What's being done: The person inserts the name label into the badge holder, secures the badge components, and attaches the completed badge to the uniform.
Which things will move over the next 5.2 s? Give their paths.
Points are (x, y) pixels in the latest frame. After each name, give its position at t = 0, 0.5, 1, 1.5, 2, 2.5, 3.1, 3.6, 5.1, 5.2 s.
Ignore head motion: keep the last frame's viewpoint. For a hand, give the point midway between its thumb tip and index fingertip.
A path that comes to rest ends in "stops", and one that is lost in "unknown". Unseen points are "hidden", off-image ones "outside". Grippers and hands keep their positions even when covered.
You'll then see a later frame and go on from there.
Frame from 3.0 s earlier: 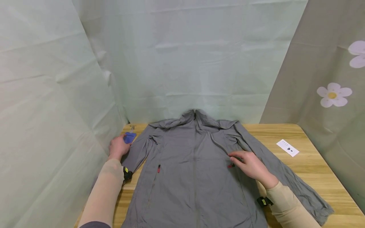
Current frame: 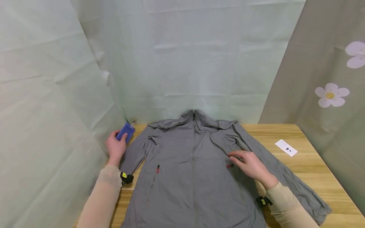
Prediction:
blue badge holder: (126, 133) (138, 132) (148, 133) (170, 138) (192, 144) (195, 144) stops
metal clip with clear strap: (133, 122) (147, 120) (159, 121) (183, 129) (211, 142) (215, 145) (213, 146) stops
left hand: (116, 132) (128, 131) (139, 131) (162, 135) (184, 139) stops
right hand: (223, 158) (224, 157) (224, 151) (220, 148) (218, 143) (212, 142) (209, 149) stops

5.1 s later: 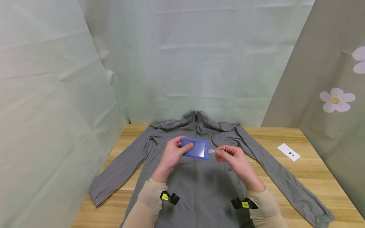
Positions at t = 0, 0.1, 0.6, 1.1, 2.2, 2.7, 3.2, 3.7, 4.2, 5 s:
blue badge holder: (196, 148) (197, 148) (197, 149) (202, 149) (202, 149) (205, 150) (205, 147) (205, 148) (205, 150) (203, 144)
left hand: (186, 143) (186, 142) (183, 140) (188, 142) (203, 150) stops

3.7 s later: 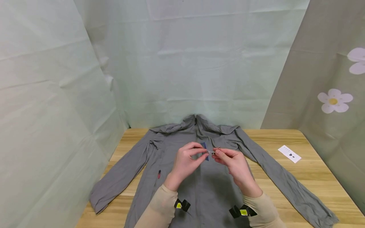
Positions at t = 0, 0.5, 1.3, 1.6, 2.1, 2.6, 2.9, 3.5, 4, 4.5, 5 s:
right hand: (209, 151) (209, 152) (209, 155) (210, 154) (210, 154) (210, 153) (210, 154) (210, 155) (210, 155) (211, 158) (211, 159)

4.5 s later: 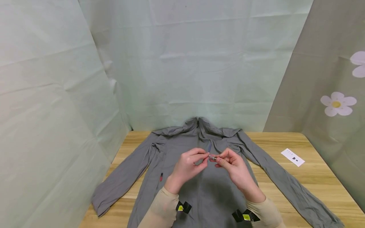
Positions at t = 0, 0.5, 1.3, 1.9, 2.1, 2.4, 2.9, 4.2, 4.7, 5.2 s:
left hand: (202, 159) (202, 159) (201, 158) (201, 159) (201, 159) (201, 159) (200, 160) (199, 158) (199, 155) (198, 149)

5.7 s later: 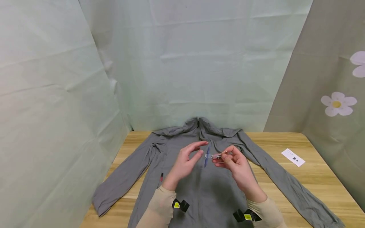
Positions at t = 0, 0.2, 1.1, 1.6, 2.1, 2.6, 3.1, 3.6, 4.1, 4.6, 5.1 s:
blue badge holder: (207, 157) (207, 158) (206, 161) (204, 162) (203, 162) stops

